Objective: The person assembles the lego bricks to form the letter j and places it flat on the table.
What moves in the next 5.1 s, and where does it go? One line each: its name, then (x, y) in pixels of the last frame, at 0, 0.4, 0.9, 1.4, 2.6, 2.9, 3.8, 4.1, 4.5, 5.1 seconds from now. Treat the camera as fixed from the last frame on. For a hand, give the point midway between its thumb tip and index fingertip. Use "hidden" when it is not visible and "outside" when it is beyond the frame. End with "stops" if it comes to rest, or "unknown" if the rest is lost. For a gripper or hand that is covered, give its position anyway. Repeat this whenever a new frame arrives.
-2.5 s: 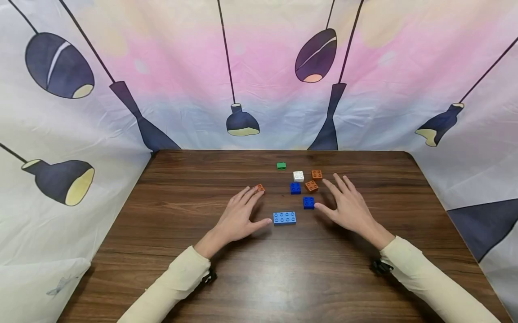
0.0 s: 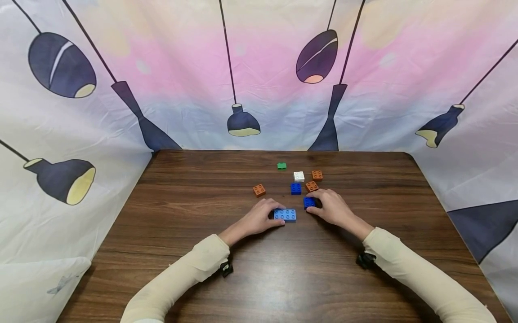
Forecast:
dark blue square lego brick: (309, 203) (309, 202) (306, 200) (301, 202) (295, 206) stops
right hand: (300, 203) (301, 202) (297, 200) (292, 202) (285, 207) (285, 207) (286, 208) stops

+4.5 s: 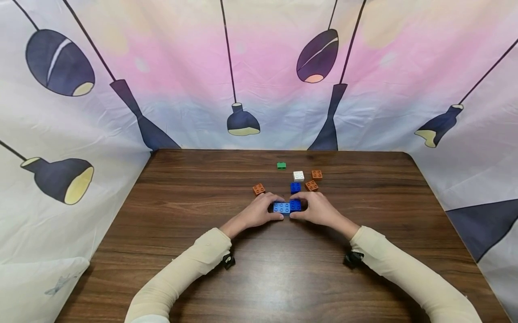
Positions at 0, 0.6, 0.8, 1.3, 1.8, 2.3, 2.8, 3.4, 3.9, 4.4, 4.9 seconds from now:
orange square lego brick: (258, 188) (258, 188) (258, 188) (259, 189) (259, 189) (258, 189) (262, 191) (270, 199) (273, 204) stops
left hand: (278, 209) (261, 188) (259, 188) (256, 190) (256, 191) (255, 190) (259, 192) (267, 201) (270, 205) stops

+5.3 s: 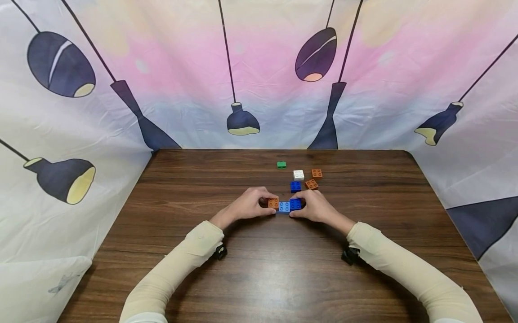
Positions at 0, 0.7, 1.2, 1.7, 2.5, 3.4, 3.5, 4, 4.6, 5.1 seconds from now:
orange square lego brick: (312, 184) (312, 184) (312, 184) (312, 184) (312, 184) (311, 184) (311, 184) (312, 185) (309, 186) (302, 192)
left hand: (271, 205) (271, 206) (271, 207) (273, 206) (288, 207) stops
right hand: (283, 209) (283, 209) (283, 209) (284, 208) (307, 187) (303, 186) (303, 186) (304, 186) (300, 187) (293, 194)

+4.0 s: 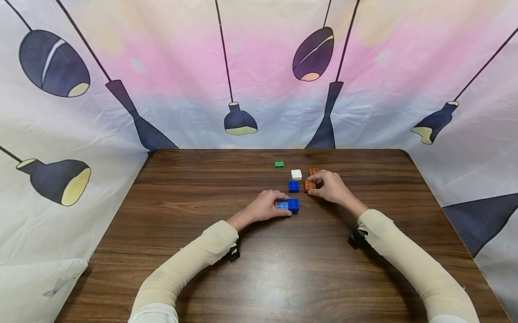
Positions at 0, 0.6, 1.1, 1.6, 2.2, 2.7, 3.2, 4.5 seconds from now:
orange square lego brick: (310, 185) (307, 185) (300, 192) (296, 197) stops
right hand: (302, 186) (298, 187) (291, 193) (286, 199) (285, 201) (285, 201) (284, 203) (291, 187)

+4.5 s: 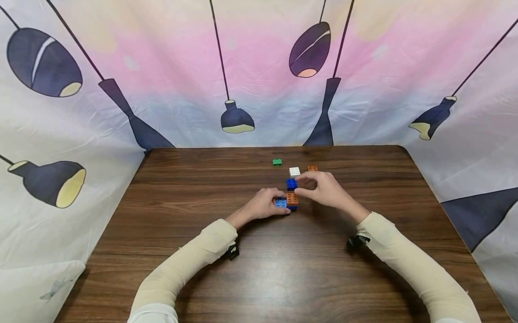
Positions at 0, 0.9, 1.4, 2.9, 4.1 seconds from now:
orange square lego brick: (312, 169) (312, 169) (313, 169) (314, 168) (300, 181)
right hand: (289, 185) (302, 165) (304, 169) (307, 169) (293, 181)

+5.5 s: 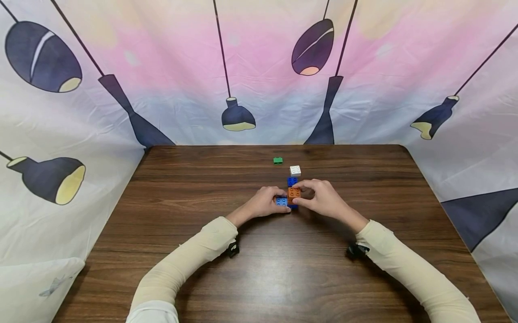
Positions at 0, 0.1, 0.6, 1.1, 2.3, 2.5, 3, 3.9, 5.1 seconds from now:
right hand: (286, 194) (286, 195) (286, 196) (286, 197) (293, 177) (291, 178) (288, 182) (286, 183) (291, 175)

